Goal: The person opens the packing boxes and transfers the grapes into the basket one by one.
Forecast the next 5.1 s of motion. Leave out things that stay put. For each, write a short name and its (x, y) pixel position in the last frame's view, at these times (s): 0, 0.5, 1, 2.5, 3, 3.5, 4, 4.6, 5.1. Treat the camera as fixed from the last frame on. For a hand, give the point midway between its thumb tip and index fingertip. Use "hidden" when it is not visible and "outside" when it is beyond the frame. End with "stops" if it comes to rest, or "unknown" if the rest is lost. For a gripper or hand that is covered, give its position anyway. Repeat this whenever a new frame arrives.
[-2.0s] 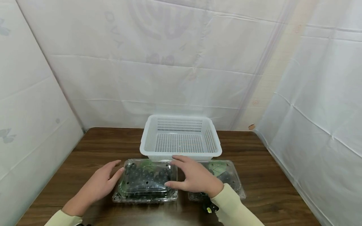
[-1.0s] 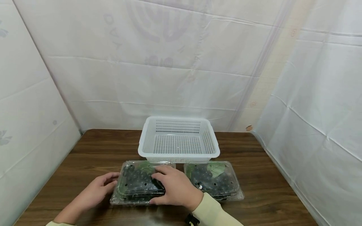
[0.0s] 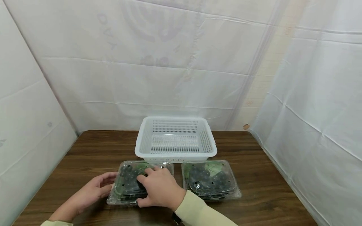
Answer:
right hand: (132, 192) (127, 194) (117, 194) (110, 192) (110, 197) (112, 200) (118, 192) (139, 191) (148, 193)

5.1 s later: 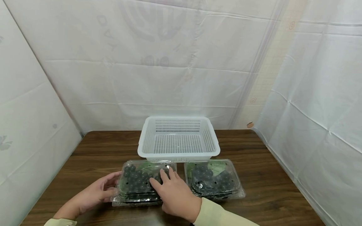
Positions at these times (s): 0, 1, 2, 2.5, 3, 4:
clear plastic clamshell box: (145, 183) (145, 183) (137, 184) (130, 183) (128, 181) (116, 177)
bunch of dark grapes with green leaves: (145, 180) (145, 180) (137, 185) (130, 186) (125, 185) (109, 179)
left hand: (115, 181) (116, 181) (108, 181) (105, 174) (101, 167) (99, 156)
right hand: (151, 193) (151, 192) (147, 185) (140, 178) (137, 170) (134, 158)

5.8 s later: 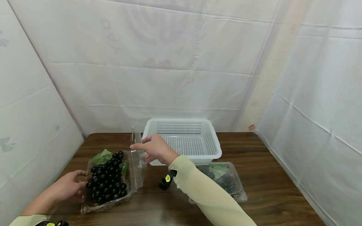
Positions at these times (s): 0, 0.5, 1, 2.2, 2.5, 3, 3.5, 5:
clear plastic clamshell box: (115, 178) (113, 180) (111, 183) (112, 193) (112, 194) (114, 195) (116, 196) (118, 193)
bunch of dark grapes with green leaves: (107, 179) (104, 181) (100, 185) (95, 193) (94, 194) (94, 195) (95, 194) (97, 191)
left hand: (81, 180) (79, 180) (75, 181) (71, 184) (71, 185) (70, 186) (71, 185) (74, 182)
right hand: (130, 145) (132, 152) (132, 162) (143, 181) (146, 186) (151, 193) (154, 196) (157, 184)

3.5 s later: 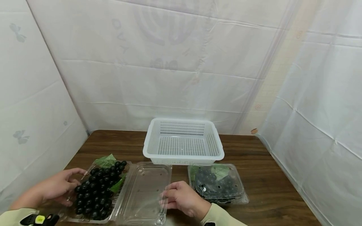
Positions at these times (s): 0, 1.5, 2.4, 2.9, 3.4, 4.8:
clear plastic clamshell box: (119, 193) (121, 190) (121, 190) (122, 190) (122, 190) (141, 190)
bunch of dark grapes with green leaves: (98, 190) (101, 187) (101, 187) (102, 187) (103, 187) (122, 187)
left hand: (76, 180) (79, 178) (79, 178) (80, 178) (80, 179) (100, 180)
right hand: (156, 195) (159, 183) (126, 185) (122, 190) (121, 190) (142, 180)

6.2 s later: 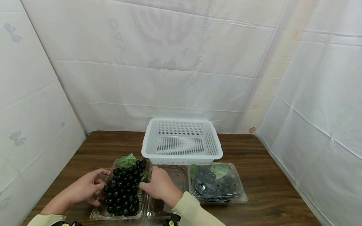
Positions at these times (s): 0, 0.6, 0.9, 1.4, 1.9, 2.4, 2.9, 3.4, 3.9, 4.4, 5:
right hand: (140, 179) (134, 180) (128, 174) (126, 177) (120, 179) stops

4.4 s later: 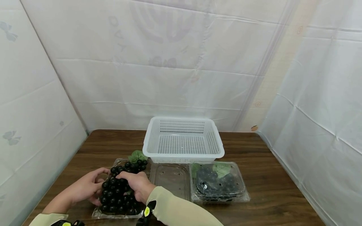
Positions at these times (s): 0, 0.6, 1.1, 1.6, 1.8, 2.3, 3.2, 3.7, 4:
bunch of dark grapes with green leaves: (123, 186) (122, 186) (122, 186) (122, 185) (122, 185) (121, 182) (122, 175) (132, 163) (140, 153)

